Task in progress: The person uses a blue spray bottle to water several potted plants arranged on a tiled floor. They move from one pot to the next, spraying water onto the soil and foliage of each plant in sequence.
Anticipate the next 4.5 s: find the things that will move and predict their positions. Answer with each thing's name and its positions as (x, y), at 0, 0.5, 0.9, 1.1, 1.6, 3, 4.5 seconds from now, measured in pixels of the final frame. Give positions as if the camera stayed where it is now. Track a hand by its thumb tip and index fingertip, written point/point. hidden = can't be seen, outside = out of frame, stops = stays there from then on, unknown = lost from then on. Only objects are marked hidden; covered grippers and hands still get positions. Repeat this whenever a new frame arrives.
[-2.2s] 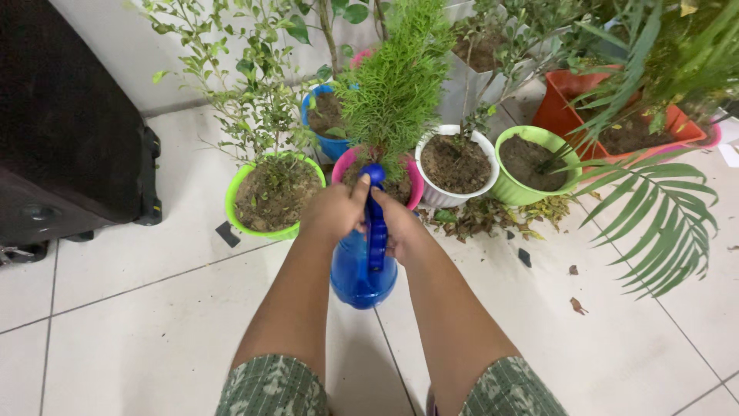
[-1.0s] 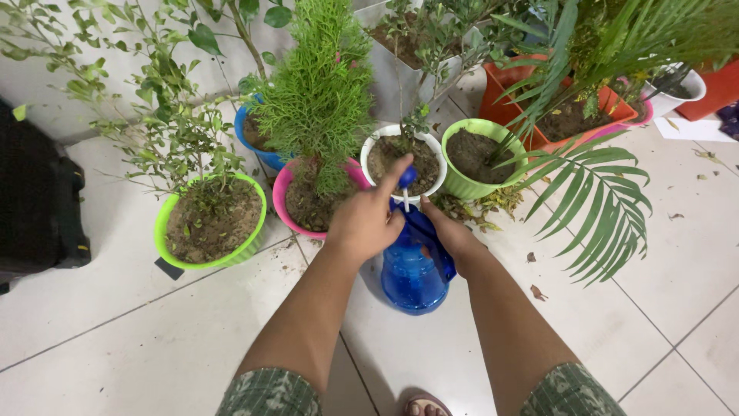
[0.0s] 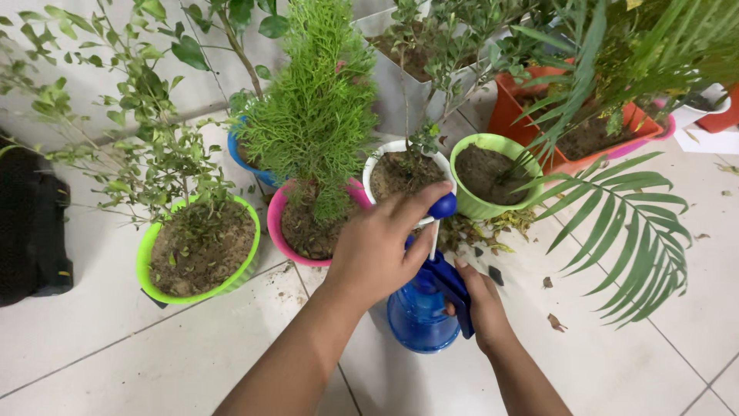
blue pump spray bottle: (425, 295) (421, 296) (420, 295) (419, 298) (408, 313) (256, 318) (272, 305)
left hand: (429, 233)/(441, 191) (405, 283)/(423, 228) (405, 286)/(421, 229) (404, 290)/(418, 228) (382, 316)/(394, 241) (253, 234)/(264, 247) (275, 227)/(260, 250)
right hand: (462, 261)/(446, 294) (456, 257)/(440, 293) (456, 258)/(439, 288) (456, 258)/(436, 292) (431, 272)/(419, 304) (207, 253)/(230, 251) (247, 233)/(261, 236)

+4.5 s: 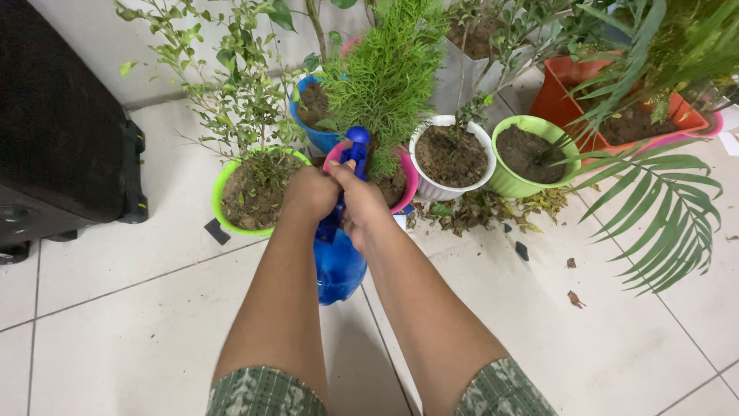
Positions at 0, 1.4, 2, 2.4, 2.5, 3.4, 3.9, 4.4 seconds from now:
left hand: (349, 163)/(328, 186) (338, 173)/(323, 194) (340, 169)/(324, 191) (341, 161)/(321, 190) (340, 162)/(322, 186) (343, 159)/(325, 189) (347, 167)/(334, 189) (352, 168)/(331, 188)
right hand: (331, 161)/(333, 171) (329, 166)/(328, 182) (336, 164)/(334, 179) (334, 157)/(334, 178) (335, 157)/(331, 172) (337, 156)/(345, 185) (342, 162)/(341, 183) (344, 163)/(338, 178)

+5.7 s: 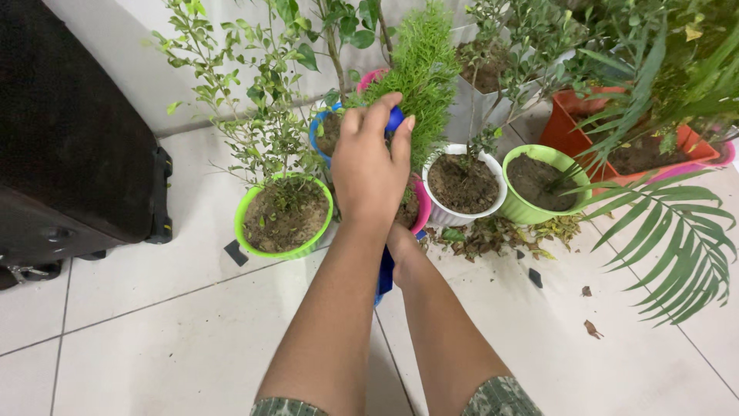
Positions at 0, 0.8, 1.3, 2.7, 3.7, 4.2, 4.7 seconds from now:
blue pump spray bottle: (379, 246) (370, 262) (381, 259) (352, 261) (347, 266) (349, 257) (354, 270)
left hand: (406, 127)/(394, 104) (385, 178)/(373, 151) (397, 153)/(385, 132) (351, 197)/(340, 213) (349, 210)/(343, 225) (351, 210)/(345, 222) (361, 218)/(356, 229)
right hand: (376, 216)/(364, 226) (398, 195)/(369, 198) (399, 200)/(368, 216) (349, 193)/(342, 206) (348, 202)/(341, 214) (350, 200)/(345, 211) (357, 207)/(350, 218)

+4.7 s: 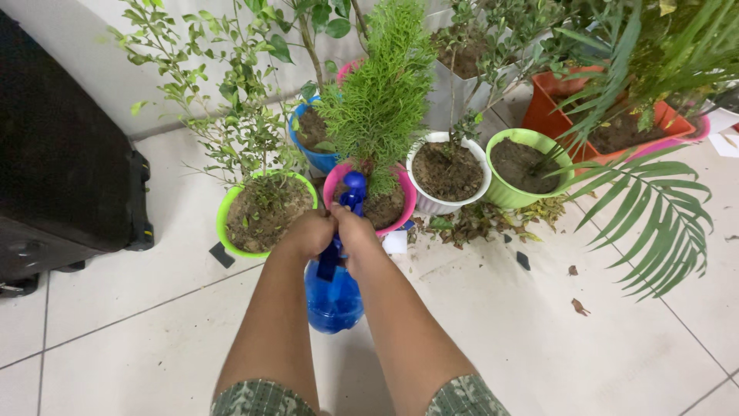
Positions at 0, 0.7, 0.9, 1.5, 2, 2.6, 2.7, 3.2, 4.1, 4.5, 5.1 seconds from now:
blue pump spray bottle: (335, 266) (377, 262) (374, 267) (350, 254) (349, 251) (352, 267) stops
left hand: (338, 212)/(335, 225) (380, 194)/(366, 219) (371, 196)/(361, 222) (343, 195)/(333, 212) (343, 185)/(327, 211) (345, 198)/(334, 215) (347, 196)/(336, 216) (348, 198)/(337, 215) stops
right hand: (333, 202)/(327, 213) (374, 187)/(364, 206) (368, 188)/(358, 210) (344, 185)/(348, 204) (345, 177)/(351, 200) (346, 190)/(338, 211) (346, 190)/(342, 213) stops

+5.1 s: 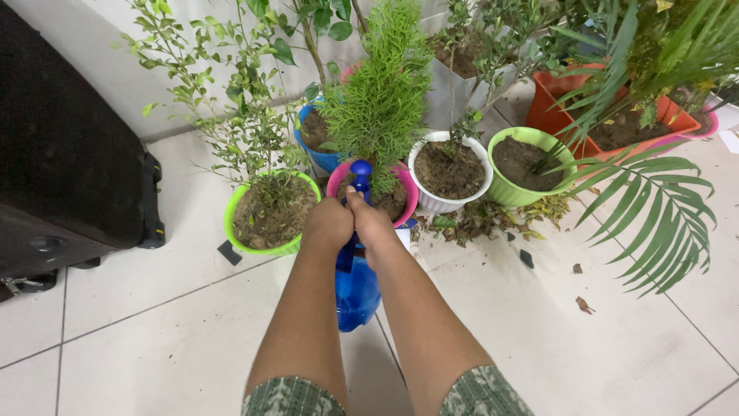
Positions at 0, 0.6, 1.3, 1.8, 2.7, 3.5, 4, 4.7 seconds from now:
blue pump spray bottle: (354, 259) (355, 255) (357, 261) (354, 262) (355, 267) (350, 262) (368, 242) (491, 225)
left hand: (351, 199)/(340, 212) (350, 200)/(340, 210) (350, 203)/(341, 213) (350, 201)/(339, 216) (349, 199)/(332, 207) (347, 200)/(336, 219) (375, 174)/(353, 193) (520, 159)/(487, 184)
right hand: (349, 187)/(347, 205) (352, 186)/(349, 208) (350, 187)/(351, 208) (348, 189)/(343, 210) (344, 190)/(346, 208) (339, 190)/(334, 211) (369, 168)/(372, 188) (523, 150)/(490, 169)

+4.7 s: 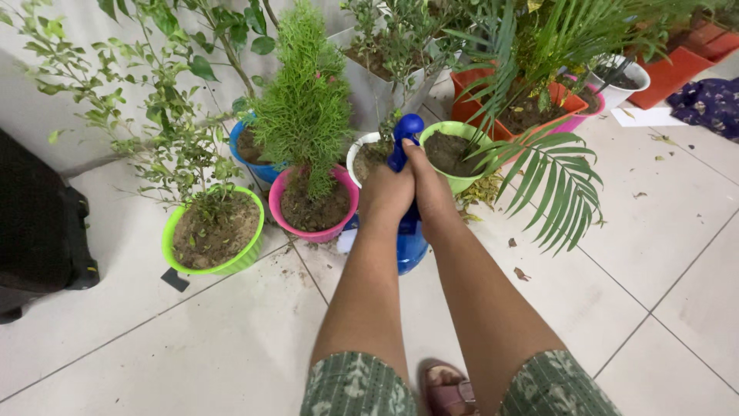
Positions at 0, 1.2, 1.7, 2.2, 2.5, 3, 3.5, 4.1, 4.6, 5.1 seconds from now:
blue pump spray bottle: (402, 216) (383, 213) (380, 203) (375, 223) (383, 219) (409, 218) (404, 215) (401, 212) (405, 207) (412, 198)
left hand: (414, 153)/(396, 179) (377, 163)/(370, 181) (376, 153)/(364, 170) (370, 171)/(360, 191) (381, 170)/(369, 188) (408, 168)/(395, 187) (407, 164)/(404, 183) (398, 152)/(380, 183) (410, 138)/(400, 136) (418, 79)/(411, 72)
right hand: (410, 144)/(395, 165) (376, 149)/(368, 171) (374, 141)/(365, 164) (364, 158)/(356, 175) (376, 159)/(370, 176) (406, 154)/(397, 172) (405, 153)/(391, 178) (409, 151)/(390, 197) (398, 187)/(393, 199) (403, 186)/(399, 197)

